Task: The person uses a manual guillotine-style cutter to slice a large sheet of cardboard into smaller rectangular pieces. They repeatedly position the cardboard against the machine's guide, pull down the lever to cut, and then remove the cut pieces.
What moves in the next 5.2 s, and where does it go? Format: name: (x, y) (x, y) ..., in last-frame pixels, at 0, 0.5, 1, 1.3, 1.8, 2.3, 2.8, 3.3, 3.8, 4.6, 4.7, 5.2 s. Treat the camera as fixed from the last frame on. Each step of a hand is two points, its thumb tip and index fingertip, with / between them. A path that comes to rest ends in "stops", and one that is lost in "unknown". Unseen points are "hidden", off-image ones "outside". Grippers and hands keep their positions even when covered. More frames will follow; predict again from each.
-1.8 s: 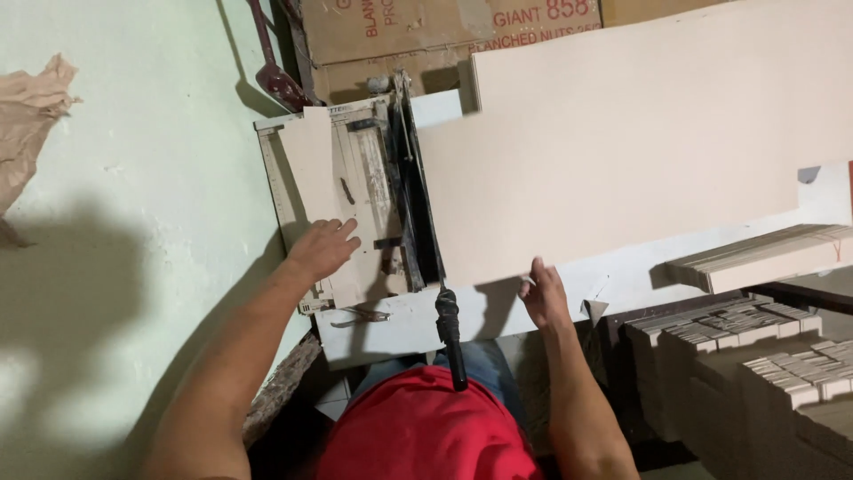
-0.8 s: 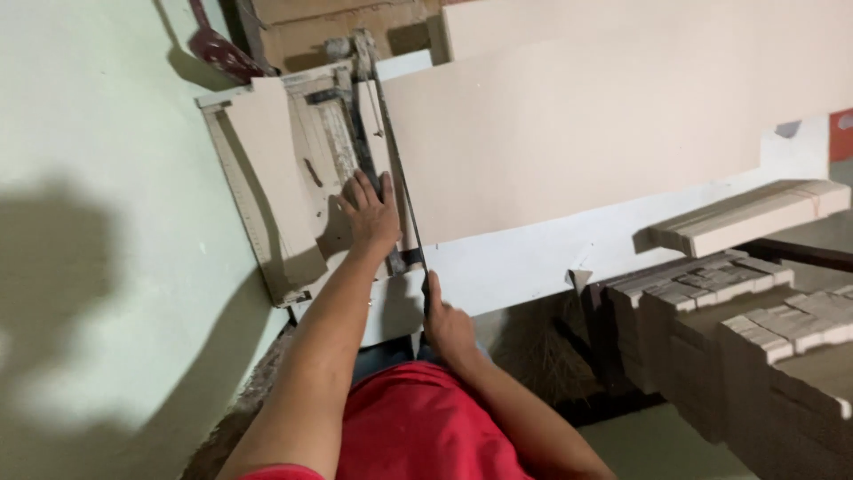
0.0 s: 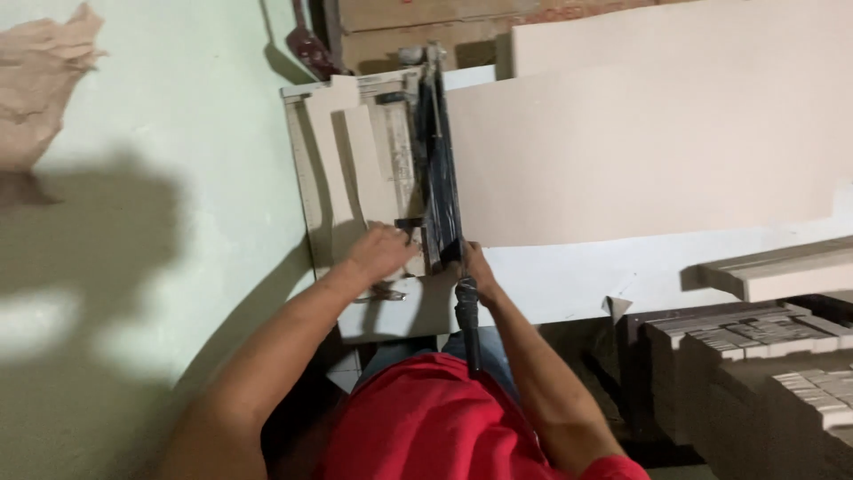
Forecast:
large beige cardboard sheet: (640, 149) (641, 158) (613, 167) (619, 162) (619, 162) (619, 162) (622, 184) (606, 180) (612, 164) stops
black-handled cutter lever: (461, 247) (461, 247) (461, 247) (461, 247) (456, 233) (460, 252) (460, 252) (460, 252) (460, 252) (457, 225) (460, 228) (460, 252)
narrow cardboard strip: (372, 187) (346, 172) hidden hidden hidden hidden hidden hidden hidden hidden hidden hidden
narrow cardboard strip: hidden hidden hidden hidden (440, 165) (423, 185) (339, 168) hidden hidden hidden hidden hidden
narrow cardboard strip: hidden hidden hidden hidden hidden hidden hidden hidden hidden (442, 164) (442, 164) (373, 188)
left hand: (403, 257)/(404, 255) (379, 236)/(380, 230) (439, 226)/(433, 186) (454, 238)/(432, 176) (440, 237)/(435, 177) (435, 259)/(428, 258) (363, 232)/(365, 232) (422, 230)/(429, 194) (441, 226)/(421, 182) (439, 227)/(434, 167) (443, 227)/(436, 167) (406, 258)/(410, 256)
right hand: (453, 261)/(456, 236) (563, 232)/(570, 248) (527, 245)/(527, 249) (518, 239)/(512, 258) (461, 308)/(473, 270) (521, 256)/(519, 255) (557, 253)/(558, 264) (534, 252)/(536, 266) (497, 279)/(500, 278) (463, 304)/(471, 268) (456, 310)/(473, 269) (542, 245)/(556, 256)

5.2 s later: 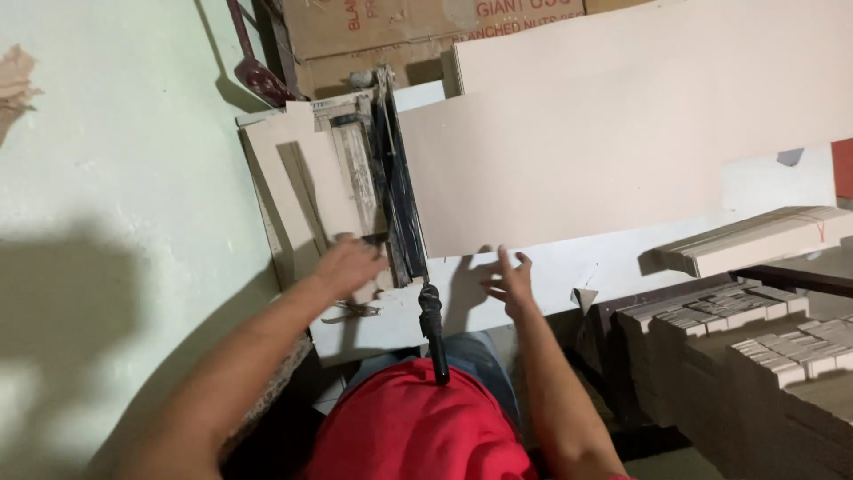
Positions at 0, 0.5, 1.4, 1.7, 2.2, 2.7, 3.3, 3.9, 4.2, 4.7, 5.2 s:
large beige cardboard sheet: (562, 163) (546, 175) (543, 163) (543, 163) (553, 178) (520, 164) (537, 164) (537, 164) (543, 167) (715, 76) (597, 95)
black-handled cutter lever: (422, 260) (422, 260) (422, 234) (427, 258) (425, 261) (425, 261) (422, 237) (423, 255) stops
narrow cardboard strip: hidden hidden (400, 180) (397, 176) (313, 187) hidden hidden hidden hidden hidden hidden
narrow cardboard strip: hidden hidden hidden hidden hidden hidden (400, 182) (333, 199) (295, 189) hidden hidden
left hand: (373, 272)/(377, 269) (383, 238)/(382, 210) (406, 240)/(393, 186) (427, 230)/(420, 239) (345, 250)/(339, 249) (406, 242)/(393, 189) (407, 245)/(394, 190) (382, 262)/(385, 267) (334, 221)/(297, 191) (325, 202)/(272, 176) (339, 241)/(298, 215)
right hand: (501, 245)/(518, 255) (487, 252)/(486, 258) (432, 313)/(440, 272) (435, 287)/(437, 275) (523, 249)/(522, 264) (484, 240)/(481, 256) (432, 313)/(441, 274) (487, 266)/(493, 266) (545, 240)/(561, 254) (802, 171)/(791, 176) (694, 76)/(707, 35)

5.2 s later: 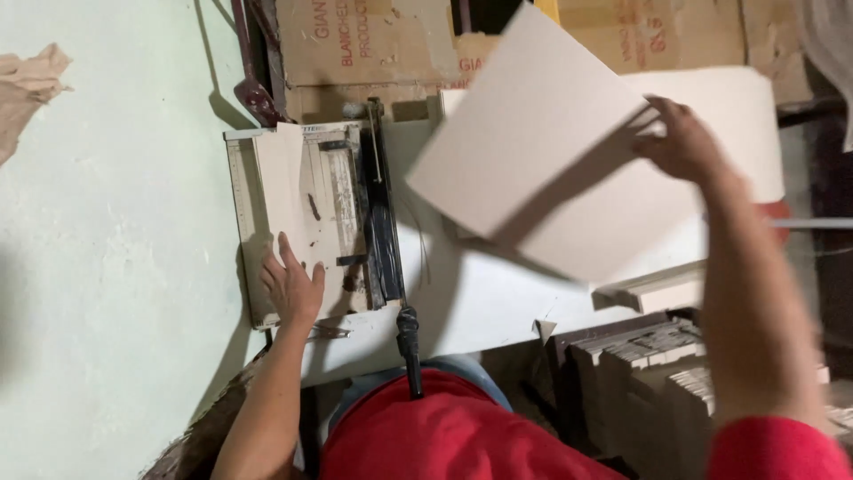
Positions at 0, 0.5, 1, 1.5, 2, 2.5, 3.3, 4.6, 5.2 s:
large beige cardboard sheet: (560, 153) (520, 179) (543, 199) (518, 238) (496, 223) (488, 200) (498, 199) (507, 213) (487, 207)
narrow cardboard strip: hidden hidden hidden hidden hidden hidden (380, 208) (288, 212) hidden
left hand: (320, 264)/(282, 236) (328, 287)/(298, 257) (343, 295)/(322, 267) (357, 300)/(344, 276) (367, 296)/(361, 274) (386, 260)/(373, 216) (378, 261)/(374, 212) (319, 242)/(269, 200) (387, 262)/(372, 210)
right hand: (638, 148)/(647, 116) (522, 254)/(515, 262) (546, 267)/(542, 269) (495, 294)/(502, 297) (471, 285)/(476, 287) (468, 269)/(471, 272) (400, 342)/(414, 304) (487, 276)/(488, 288) (450, 276)/(446, 284)

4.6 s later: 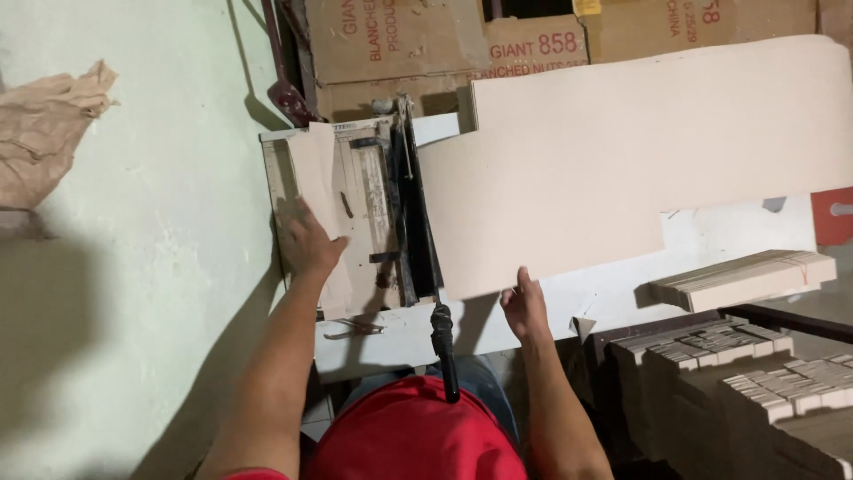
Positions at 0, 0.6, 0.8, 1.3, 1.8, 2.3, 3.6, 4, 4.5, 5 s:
large beige cardboard sheet: (540, 203) (518, 197) (522, 196) (522, 196) (522, 196) (520, 220) (517, 191) (517, 191) (505, 212) (507, 194)
black-handled cutter lever: (435, 280) (435, 280) (435, 280) (428, 261) (435, 278) (435, 278) (430, 262) (435, 273) stops
narrow cardboard strip: hidden hidden hidden (408, 204) (366, 210) (314, 207) hidden hidden hidden hidden
narrow cardboard strip: hidden hidden hidden hidden hidden hidden (410, 199) (398, 224) (319, 203) hidden
left hand: (347, 236)/(298, 195) (415, 255)/(399, 202) (414, 260)/(397, 222) (412, 262)/(403, 210) (400, 273)/(396, 274) (340, 225)/(297, 184) (411, 261)/(406, 207) (414, 280)/(411, 278) (378, 258)/(376, 241) (414, 260)/(393, 219)
right hand: (519, 269)/(520, 281) (479, 268)/(475, 276) (464, 280)/(465, 291) (434, 337)/(445, 300) (486, 280)/(488, 285) (508, 286)/(511, 295) (430, 336)/(448, 301) (479, 281)/(489, 278) (485, 279)/(489, 290) (464, 271)/(463, 292)

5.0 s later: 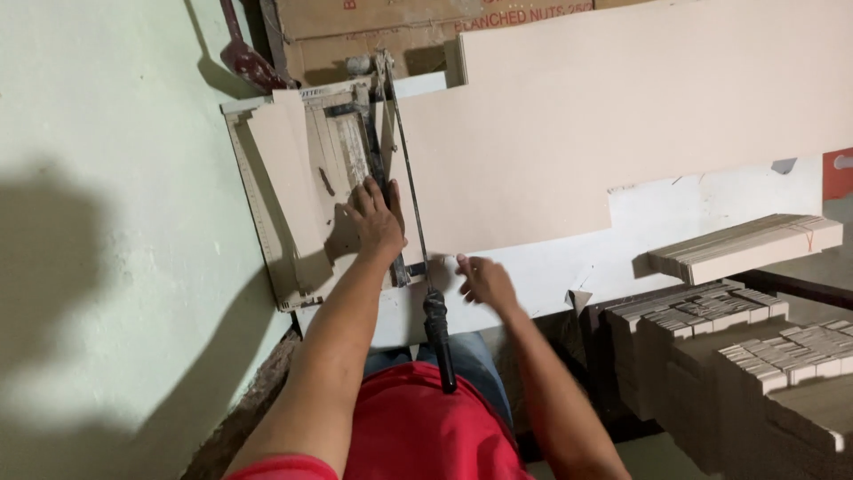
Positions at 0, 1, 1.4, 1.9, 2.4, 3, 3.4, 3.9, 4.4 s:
large beige cardboard sheet: (496, 167) (496, 167) (503, 187) (493, 166) (493, 166) (493, 166) (481, 168) stops
black-handled cutter lever: (425, 260) (425, 260) (425, 260) (425, 260) (424, 236) (427, 255) (427, 255) (427, 251) (428, 244)
narrow cardboard strip: hidden (342, 185) (298, 181) hidden hidden hidden hidden hidden hidden
narrow cardboard strip: hidden hidden hidden hidden (400, 176) (310, 181) hidden hidden hidden
left hand: (404, 242)/(379, 199) (387, 256)/(387, 258) (359, 242)/(362, 222) (406, 243)/(388, 186) (405, 241)/(394, 183) (363, 259)/(363, 264) (381, 240)/(382, 214) (407, 240)/(387, 182) (407, 239)/(395, 181)
right hand: (457, 255)/(457, 275) (487, 253)/(496, 256) (494, 254)/(497, 266) (451, 265)/(453, 268) (433, 317)/(441, 275) (506, 236)/(521, 246) (485, 246)/(484, 248) (428, 292)/(442, 263) (431, 316)/(443, 277)

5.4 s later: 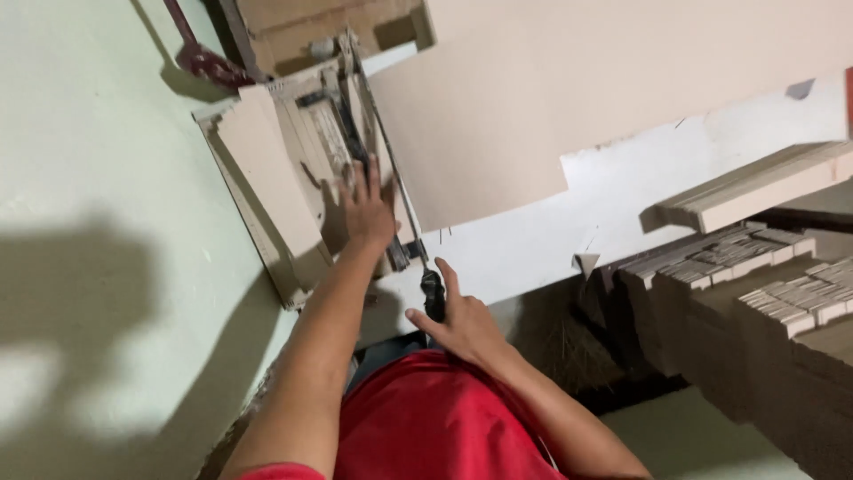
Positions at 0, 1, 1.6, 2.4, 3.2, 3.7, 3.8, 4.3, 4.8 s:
large beige cardboard sheet: (467, 133) (447, 148) (457, 143) (457, 143) (439, 153) (436, 142) stops
narrow cardboard strip: hidden hidden (375, 161) (302, 191) hidden hidden hidden hidden hidden
narrow cardboard strip: hidden hidden hidden hidden hidden hidden hidden (379, 158) (333, 221)
left hand: (401, 221)/(389, 175) (399, 222)/(377, 170) (395, 226)/(372, 170) (360, 252)/(354, 261) (335, 187)/(295, 142) (393, 224)/(370, 176) (394, 224)/(369, 177) (400, 211)/(399, 181) (384, 268)/(383, 271)
right hand: (413, 313)/(435, 258) (467, 222)/(472, 227) (422, 303)/(433, 260) (473, 234)/(479, 243) (464, 227)/(463, 232) (415, 277)/(428, 247) (399, 318)/(425, 259) (411, 304)/(435, 260) (407, 217)/(400, 201)

